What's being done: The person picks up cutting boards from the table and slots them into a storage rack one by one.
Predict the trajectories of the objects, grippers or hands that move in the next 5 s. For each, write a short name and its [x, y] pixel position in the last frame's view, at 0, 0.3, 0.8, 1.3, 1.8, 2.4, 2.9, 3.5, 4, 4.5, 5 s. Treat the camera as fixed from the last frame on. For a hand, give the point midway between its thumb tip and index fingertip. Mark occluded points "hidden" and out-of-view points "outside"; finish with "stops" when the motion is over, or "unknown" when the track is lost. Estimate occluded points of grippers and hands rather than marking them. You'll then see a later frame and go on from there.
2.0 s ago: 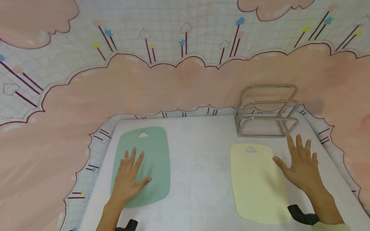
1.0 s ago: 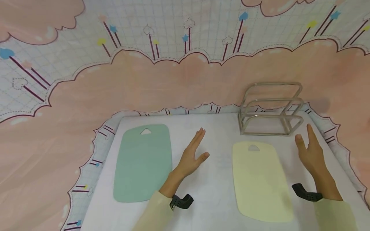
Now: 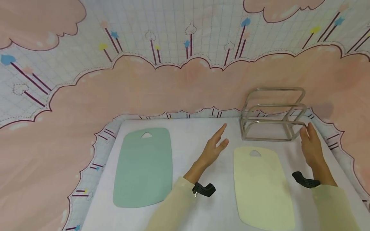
metal wire storage rack: [273, 115] [273, 115] [273, 114] [271, 114] [268, 113] [260, 113] [256, 114] [252, 115] [247, 116] [241, 116] [236, 117]
left hand: [223, 131] [226, 129] [239, 126] [248, 127] [246, 126] [239, 128] [235, 129] [232, 132] [227, 134] [221, 134] [217, 136]
right hand: [302, 125] [301, 125] [300, 122] [297, 123] [293, 123] [285, 121] [281, 122] [277, 123] [272, 123] [266, 123] [260, 123]

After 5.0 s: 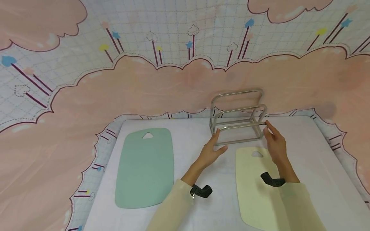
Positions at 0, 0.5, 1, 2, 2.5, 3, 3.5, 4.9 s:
metal wire storage rack: [238, 117] [233, 118] [228, 120] [221, 121] [214, 121] [208, 124] [208, 125] [204, 127]
left hand: [219, 137] [215, 139] [209, 142] [200, 143] [194, 145] [187, 146] [184, 147] [168, 148]
right hand: [262, 124] [258, 125] [252, 127] [242, 129] [236, 131] [230, 134] [226, 138] [215, 151]

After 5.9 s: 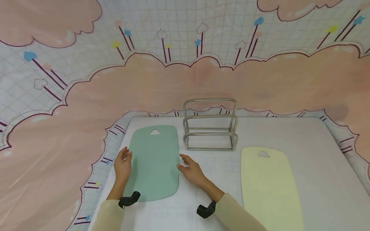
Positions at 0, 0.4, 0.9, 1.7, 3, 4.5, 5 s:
green cutting board: [153, 163] [153, 163] [153, 162] [150, 160] [142, 155] [134, 138] [132, 130]
left hand: [126, 149] [126, 150] [125, 151] [118, 148] [108, 139] [96, 135] [93, 130]
right hand: [175, 159] [173, 157] [175, 154] [174, 149] [168, 138] [162, 132] [162, 124]

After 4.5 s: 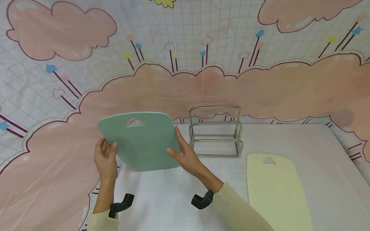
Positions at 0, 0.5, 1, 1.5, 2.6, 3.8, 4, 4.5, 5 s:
green cutting board: [143, 141] [142, 134] [146, 122] [151, 114] [172, 113] [190, 111] [193, 110] [199, 109] [205, 109]
left hand: [107, 139] [105, 134] [111, 126] [116, 118] [140, 115] [159, 114] [162, 113] [167, 112] [172, 111]
right hand: [169, 137] [169, 129] [175, 115] [181, 108] [200, 108] [218, 105] [222, 106] [228, 104] [234, 104]

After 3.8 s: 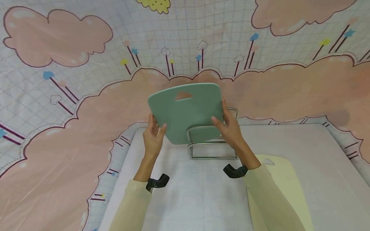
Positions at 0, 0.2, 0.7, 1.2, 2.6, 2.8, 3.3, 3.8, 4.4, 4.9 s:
green cutting board: [187, 114] [190, 113] [196, 112] [202, 112] [212, 111] [212, 111] stops
left hand: [156, 117] [159, 116] [165, 115] [169, 114] [180, 111] [180, 110] [181, 108] [180, 106] [180, 106] [178, 109]
right hand: [215, 108] [218, 108] [224, 107] [230, 107] [239, 106] [240, 106] [238, 104] [237, 102] [237, 101] [245, 109]

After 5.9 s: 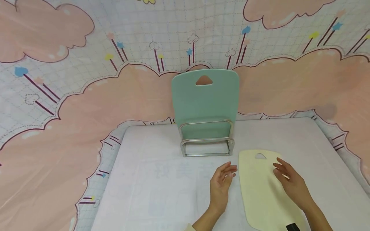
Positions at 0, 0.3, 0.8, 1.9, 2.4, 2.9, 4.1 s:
pale yellow cutting board: [268, 191] [268, 191] [268, 191] [265, 182] [268, 181] [272, 182] [274, 168]
left hand: [227, 167] [232, 175] [235, 175] [240, 173] [248, 171] [250, 166] [246, 158]
right hand: [272, 163] [273, 172] [286, 179] unknown

